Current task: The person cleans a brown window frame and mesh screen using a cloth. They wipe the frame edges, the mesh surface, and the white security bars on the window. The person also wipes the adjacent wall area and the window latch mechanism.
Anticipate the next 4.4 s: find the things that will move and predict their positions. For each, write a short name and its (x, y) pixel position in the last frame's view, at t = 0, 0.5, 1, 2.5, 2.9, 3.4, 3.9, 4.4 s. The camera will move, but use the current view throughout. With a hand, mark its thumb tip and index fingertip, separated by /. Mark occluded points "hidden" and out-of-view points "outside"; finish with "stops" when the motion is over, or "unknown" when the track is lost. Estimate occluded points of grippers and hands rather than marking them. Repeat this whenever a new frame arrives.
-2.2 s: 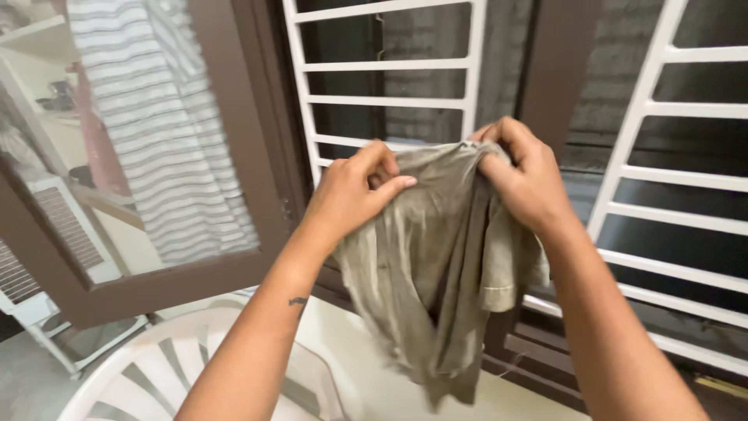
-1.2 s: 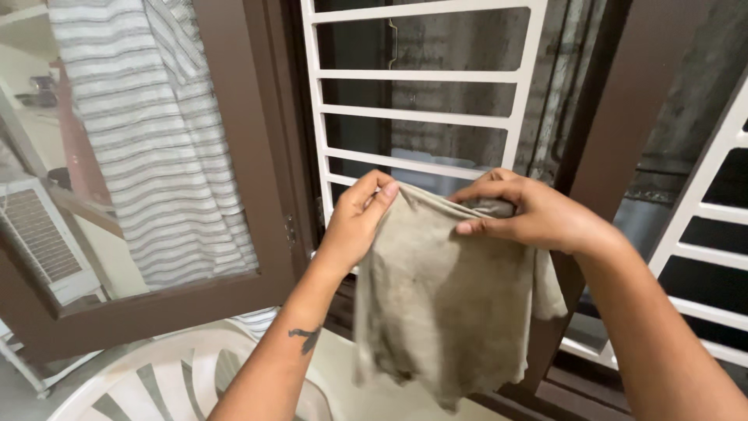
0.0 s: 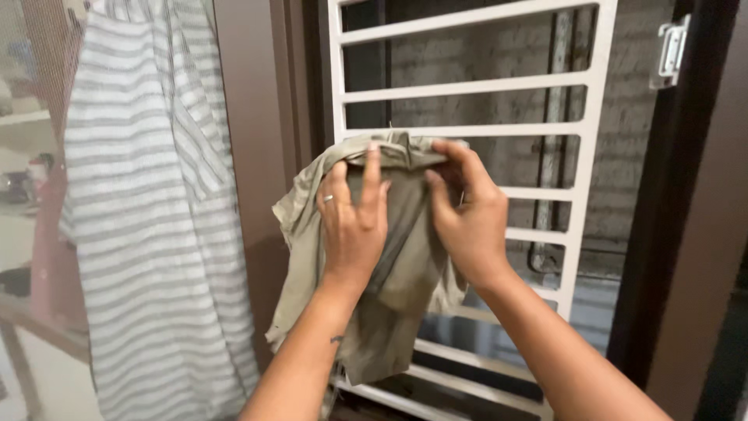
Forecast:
olive-grey cleaning cloth: (380, 251) (378, 194) (372, 186) (449, 184) (507, 190) (503, 187) (506, 191) (501, 200)
left hand: (377, 187)/(370, 149) (352, 112)/(351, 77) (346, 100)/(350, 85) (446, 97)/(446, 82) (504, 90)/(507, 77) (508, 88)/(513, 86) (497, 90)/(510, 72) (497, 88)/(503, 82)
right hand: (432, 175)/(440, 143) (381, 113)/(371, 68) (374, 102)/(367, 97) (473, 104)/(456, 82) (543, 94)/(529, 66) (532, 106)/(542, 77) (527, 86)/(537, 88) (528, 96)/(530, 81)

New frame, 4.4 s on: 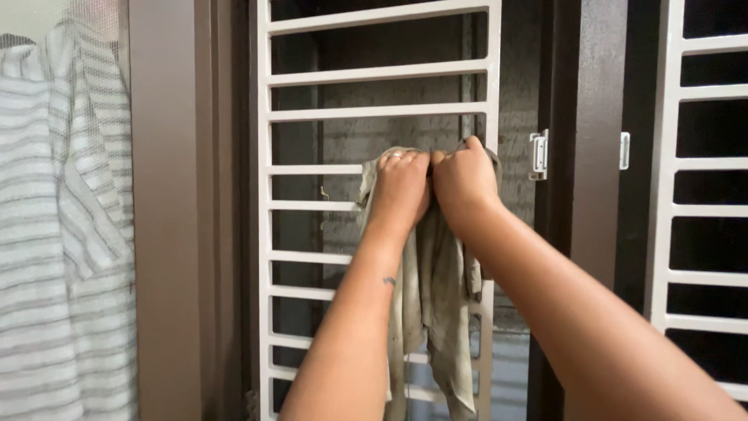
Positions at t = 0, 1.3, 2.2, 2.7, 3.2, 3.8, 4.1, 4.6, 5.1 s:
olive-grey cleaning cloth: (430, 269) (445, 261) (327, 255) (306, 259) (284, 245) (293, 249) (294, 269) (290, 336) (287, 394)
left hand: (421, 168)/(426, 163) (416, 182)/(424, 155) (277, 168)/(297, 158) (263, 172)/(287, 155) (257, 145)/(243, 112) (272, 153)/(266, 138) (270, 186)/(268, 175) (266, 265)/(267, 251) (268, 331)/(270, 315)
right hand: (448, 176)/(448, 163) (470, 173)/(464, 155) (337, 175)/(341, 174) (296, 175)/(309, 175) (271, 140)/(277, 129) (269, 156)/(276, 135) (268, 184)/(260, 152) (252, 277)/(250, 232) (258, 330)/(250, 300)

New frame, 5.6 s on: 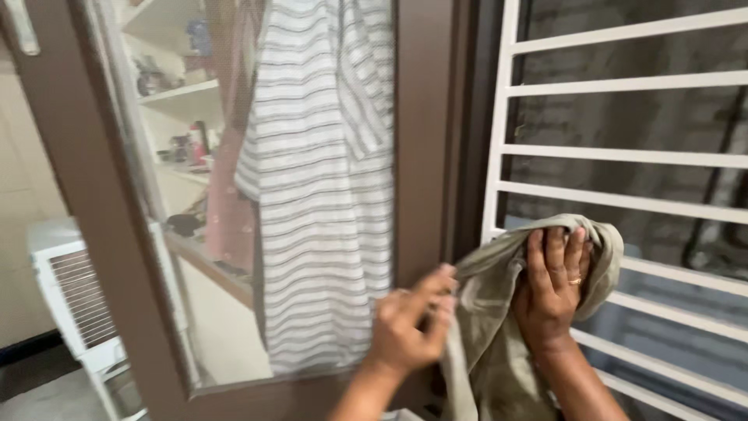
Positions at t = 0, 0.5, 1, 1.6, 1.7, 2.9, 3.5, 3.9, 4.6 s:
olive-grey cleaning cloth: (503, 316) (499, 326) (588, 364) outside outside outside outside outside (683, 300)
brown-framed mesh window shutter: (263, 170) (263, 170) (263, 194) (483, 400) (557, 389) (599, 313) stops
left hand: (438, 292)/(441, 265) (82, 235)/(57, 233) (63, 296)/(56, 292) outside outside outside outside/(741, 264) (647, 202)/(636, 180) (642, 282)/(623, 237)
right hand: (534, 264)/(532, 232) (502, 261)/(516, 233) (603, 299)/(614, 286) outside outside outside outside outside (697, 251)/outside

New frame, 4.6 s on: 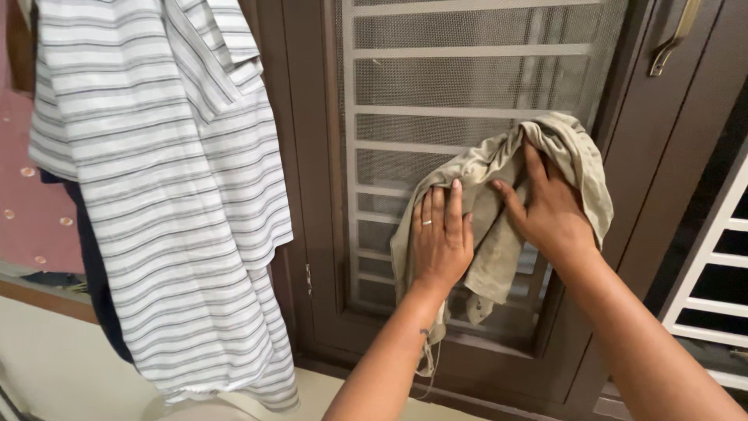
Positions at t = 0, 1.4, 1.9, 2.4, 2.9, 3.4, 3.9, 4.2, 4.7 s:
olive-grey cleaning cloth: (491, 222) outside outside outside outside outside (459, 415) (372, 392) (364, 394)
left hand: (468, 215)/(453, 181) outside/(460, 387) (458, 409)/(456, 391) (488, 403)/(472, 408) (498, 416)/(493, 412) (446, 356)/(446, 356) (383, 321)/(383, 318) (327, 322)/(328, 319) (333, 328)/(331, 323)
right hand: (496, 186)/(532, 133) outside/(502, 405) (496, 417)/(503, 412) (504, 387)/(502, 378) (548, 380)/(535, 348) (530, 376)/(516, 349) (433, 351)/(419, 333) (361, 334)/(351, 317) (377, 336)/(363, 317)

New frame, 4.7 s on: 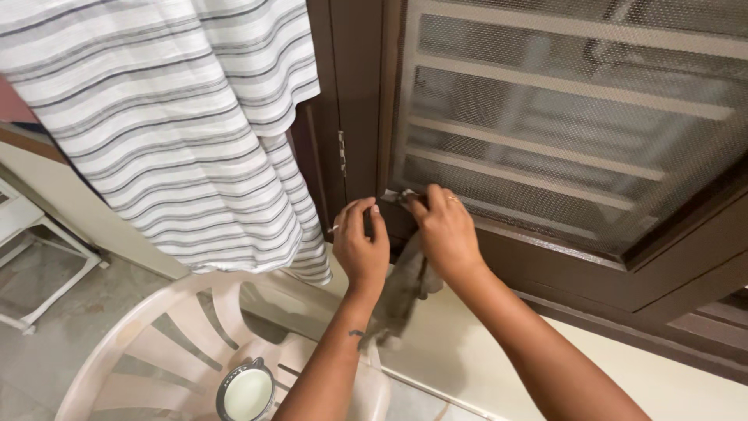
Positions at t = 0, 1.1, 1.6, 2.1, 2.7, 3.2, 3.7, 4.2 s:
olive-grey cleaning cloth: (407, 281) (404, 286) (404, 287) (399, 227) (396, 234) (389, 282) (380, 286) (368, 297)
left hand: (372, 208)/(370, 202) (371, 190)/(372, 188) (373, 190)/(373, 191) (358, 198)/(369, 188) (357, 201)/(363, 190) (341, 197)/(343, 187) (395, 230)/(377, 200) (367, 212)/(343, 201)
right hand: (426, 220)/(409, 197) (394, 203)/(388, 188) (398, 204)/(391, 189) (399, 120)/(387, 102) (392, 125)/(377, 107) (375, 218)/(368, 201) (393, 215)/(396, 208) (434, 208)/(438, 200)

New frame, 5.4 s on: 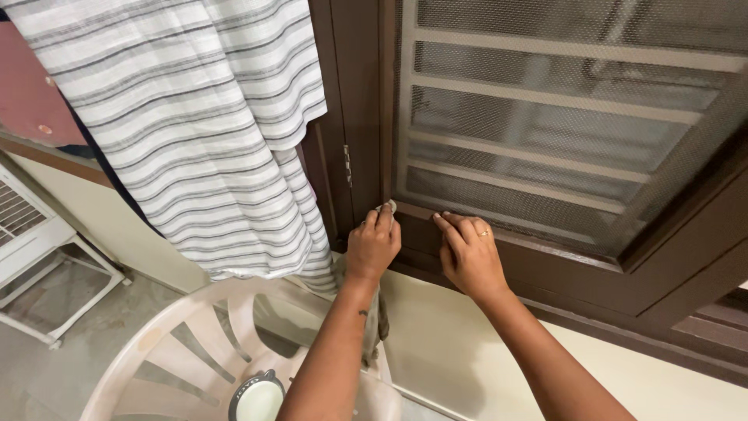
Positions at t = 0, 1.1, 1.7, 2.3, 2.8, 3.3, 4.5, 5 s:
olive-grey cleaning cloth: (374, 310) (435, 312) (475, 322) (465, 303) (548, 337) (405, 311) (461, 297) (589, 362)
left hand: (392, 219)/(388, 206) (487, 238)/(481, 219) (499, 243)/(498, 224) (564, 262)/(567, 253) (526, 253)/(534, 232) (531, 249)/(536, 238) (480, 240)/(485, 220) (601, 271)/(611, 253)
right hand: (446, 240)/(436, 214) (543, 256)/(544, 236) (601, 249)/(606, 229) (636, 238)/(703, 218) (641, 249)/(708, 216) (619, 249)/(709, 215) (639, 251)/(686, 223) (693, 284)/(729, 248)

